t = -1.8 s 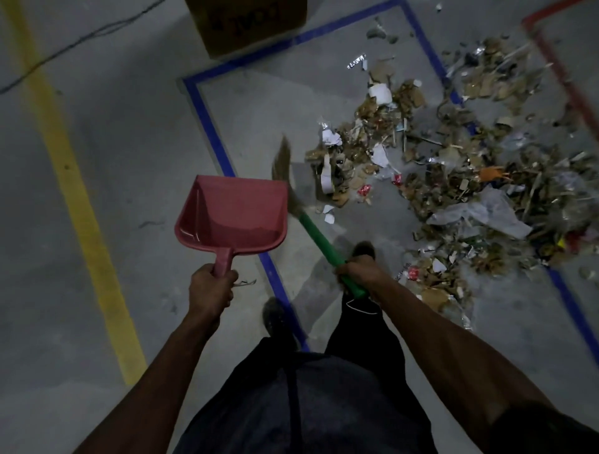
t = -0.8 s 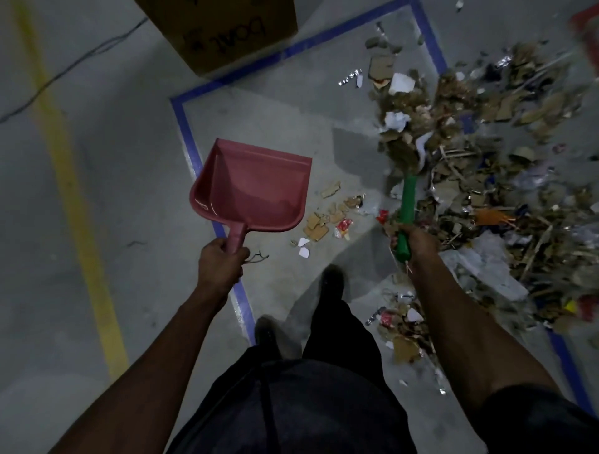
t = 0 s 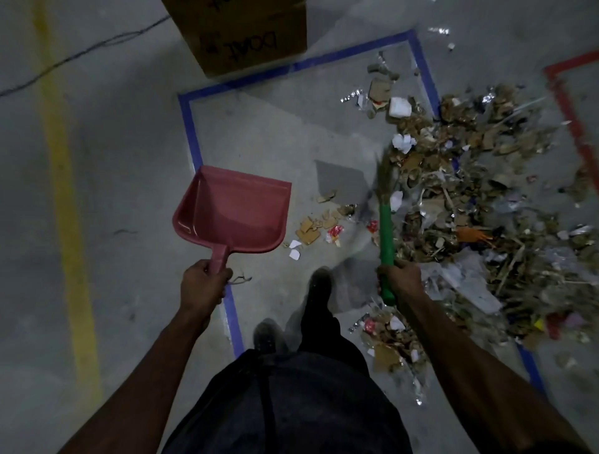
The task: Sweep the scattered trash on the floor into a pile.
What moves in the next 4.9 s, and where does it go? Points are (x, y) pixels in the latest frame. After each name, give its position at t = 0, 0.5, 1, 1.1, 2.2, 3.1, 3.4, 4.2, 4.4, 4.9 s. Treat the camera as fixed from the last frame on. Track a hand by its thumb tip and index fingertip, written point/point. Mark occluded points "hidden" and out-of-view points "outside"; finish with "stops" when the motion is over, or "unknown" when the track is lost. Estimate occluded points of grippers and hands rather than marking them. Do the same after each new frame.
red plastic dustpan: (234, 212) (181, 294) (176, 320) (177, 317) (268, 215) (268, 95) (282, 44) outside outside (304, 9)
green-handled grass broom: (386, 220) (264, 308) (308, 305) (306, 306) (360, 247) (358, 125) (340, 62) (390, 44) (355, 34) (402, 65)
heap of cardboard, paper and plastic scraps: (482, 215) (423, 282) (410, 301) (412, 303) (481, 222) (481, 222) (481, 222) (448, 51) (451, 52) (464, 110)
small white square box: (400, 108) (400, 108) (400, 108) (400, 108) (400, 108) (400, 108) (400, 108) (426, 20) outside outside
left hand: (228, 271)/(226, 271) (182, 339)/(176, 344) (176, 364)/(172, 371) (178, 362)/(175, 368) (255, 270)/(254, 273) (258, 141)/(249, 149) (256, 74)/(249, 78) (270, 25)/(278, 8) (269, 20)/(276, 7) (272, 28)/(278, 18)
right hand: (380, 273)/(382, 271) (297, 372)/(300, 354) (317, 363)/(320, 362) (313, 371)/(316, 360) (383, 320)/(383, 311) (369, 202)/(372, 185) (338, 120)/(344, 109) (359, 76)/(368, 82) (325, 77)/(343, 76) (375, 101)/(379, 102)

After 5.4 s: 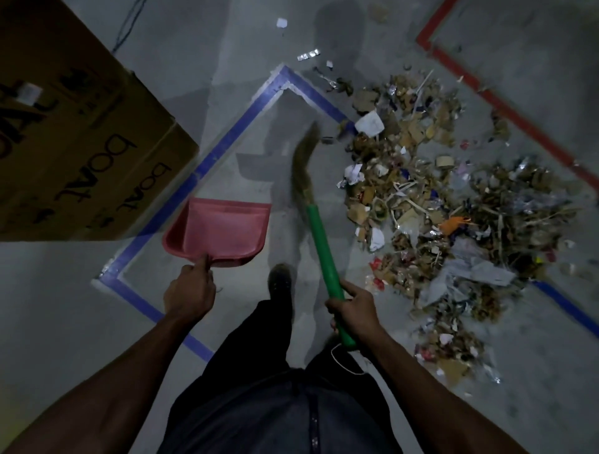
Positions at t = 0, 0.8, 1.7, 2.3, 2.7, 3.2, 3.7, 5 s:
red plastic dustpan: (219, 231) (270, 238) (443, 262) (464, 252) (448, 266) (431, 292) (403, 383) (396, 428)
green-handled grass broom: (316, 227) (352, 249) (496, 221) (506, 250) (472, 267) (518, 270) (452, 395) (465, 421)
heap of cardboard, paper and plastic scraps: (440, 206) (440, 206) (535, 226) (594, 245) (577, 249) outside (584, 364) (560, 368)
left hand: (208, 272)/(205, 258) (251, 276)/(250, 257) (425, 315)/(425, 283) (442, 305)/(443, 277) (432, 320)/(428, 292) (416, 348)/(408, 321) (378, 437)/(369, 405) outside/(368, 453)
right hand: (330, 306)/(337, 280) (370, 325)/(376, 298) (481, 245)/(481, 251) (492, 314)/(498, 292) (477, 327)/(473, 311) (511, 326)/(510, 308) outside/(479, 431) outside

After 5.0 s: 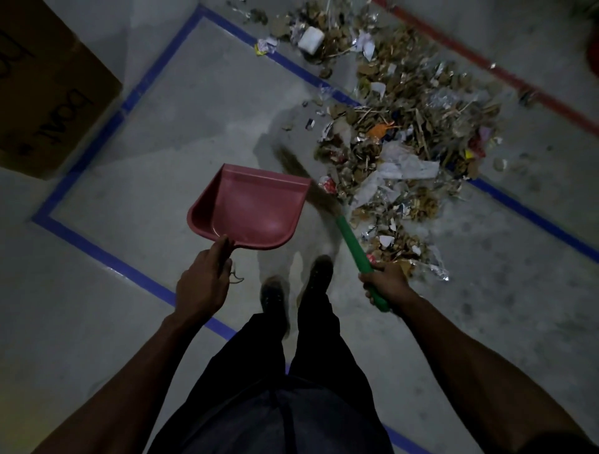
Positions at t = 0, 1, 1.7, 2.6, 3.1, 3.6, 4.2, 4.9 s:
red plastic dustpan: (249, 207) (349, 142) (347, 135) (191, 213) (126, 39) outside outside outside
green-handled grass broom: (344, 227) (427, 151) (442, 132) (343, 196) (280, 42) outside outside outside
heap of cardboard, paper and plastic scraps: (402, 131) (463, 92) (466, 83) (440, 144) (395, 54) outside (400, 105) (400, 105)
left hand: (228, 259)/(225, 234) (343, 188)/(333, 168) (343, 185)/(329, 165) (187, 274)/(176, 246) (118, 102)/(111, 77) outside outside outside
right hand: (362, 280)/(364, 269) (443, 194)/(443, 188) (438, 171)/(440, 172) (343, 260)/(348, 249) (270, 113)/(276, 107) outside outside outside

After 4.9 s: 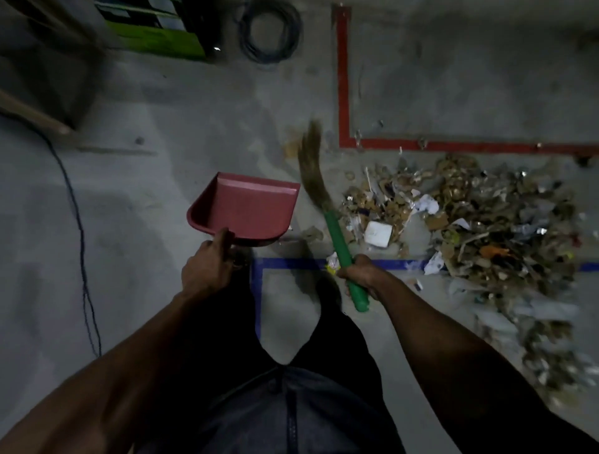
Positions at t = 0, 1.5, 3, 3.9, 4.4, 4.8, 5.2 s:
red plastic dustpan: (243, 209) (172, 304) (260, 284) (327, 289) (394, 279) (403, 291) (381, 344)
green-handled grass broom: (332, 223) (262, 285) (374, 311) (416, 301) (501, 246) (490, 294) (492, 322)
heap of cardboard, paper and plastic scraps: (491, 243) (491, 243) (529, 301) (551, 301) (576, 263) outside (587, 319)
small white square box: (378, 234) (378, 234) (378, 234) (378, 234) (437, 227) (496, 255) (487, 265)
left hand: (232, 250)/(226, 228) (169, 354)/(175, 331) (244, 330)/(248, 310) (316, 332)/(315, 310) (388, 320)/(381, 302) (397, 336)/(390, 316) (375, 391)/(369, 369)
right hand: (339, 276)/(346, 271) (296, 336)/(284, 303) (386, 356)/(384, 347) (425, 347)/(421, 332) (495, 278)/(497, 278) (496, 343)/(494, 319) (494, 363)/(489, 352)

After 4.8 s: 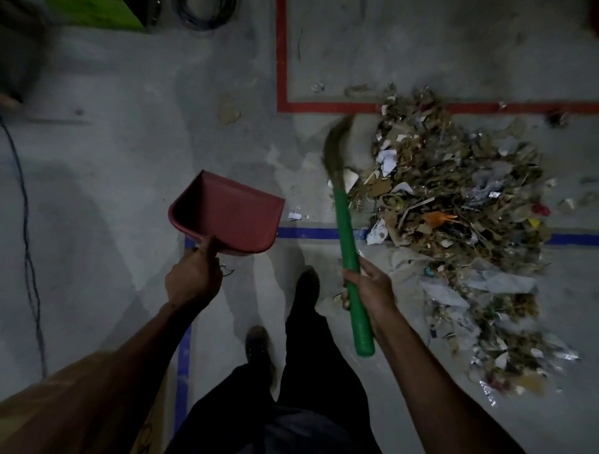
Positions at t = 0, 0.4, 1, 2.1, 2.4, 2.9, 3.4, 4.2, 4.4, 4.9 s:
red plastic dustpan: (227, 213) (195, 267) (148, 334) (133, 233) (145, 167) (182, 113) (204, 52) outside outside outside
green-handled grass broom: (344, 225) (354, 260) (245, 346) (223, 186) (228, 129) (313, 93) (343, 82) (379, 1) outside (362, 18)
heap of cardboard, paper and plastic scraps: (459, 206) (441, 251) (459, 198) (459, 198) (459, 198) (459, 198) (441, 101) (444, 26) (450, 24) (455, 23)
small white square box: (348, 180) (345, 195) (340, 144) stops
left hand: (213, 259)/(215, 241) (181, 315)/(185, 294) (140, 388)/(147, 359) (131, 280)/(131, 261) (144, 207)/(144, 194) (177, 154)/(177, 139) (194, 97)/(197, 81) outside outside outside
right hand: (344, 276)/(353, 255) (355, 304)/(356, 294) (264, 410)/(278, 371) (242, 238)/(248, 209) (239, 167)/(244, 156) (307, 130)/(308, 128) (328, 115)/(332, 111) (362, 31)/(359, 30) (387, 24)/(385, 19) (333, 39)/(341, 46)

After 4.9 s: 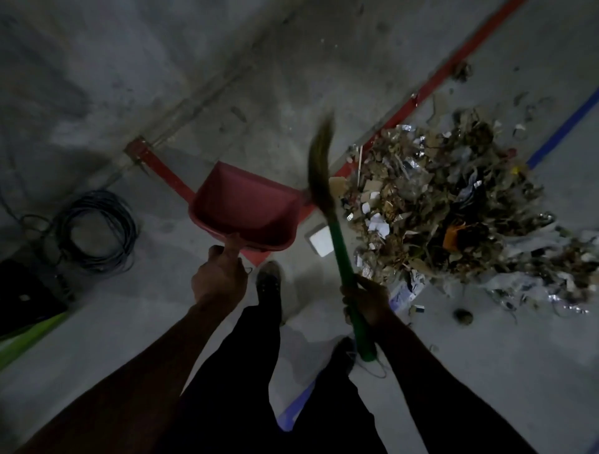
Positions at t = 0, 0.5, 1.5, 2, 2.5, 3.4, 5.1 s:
red plastic dustpan: (246, 208) (269, 204) (344, 176) (383, 161) (309, 210) (318, 302) (343, 306)
green-handled grass broom: (337, 236) (399, 211) (467, 210) (509, 210) (380, 303) (394, 335) (480, 319)
heap of cardboard, paper and plastic scraps: (445, 211) (469, 209) (544, 209) (591, 210) (517, 264) (529, 293) (543, 281)
small white square box: (324, 241) (324, 241) (324, 241) (324, 241) (324, 241) (324, 241) (429, 215)
left hand: (236, 260)/(234, 226) (256, 254)/(256, 220) unknown
right hand: (342, 290)/(344, 277) (394, 251)/(393, 250) unknown

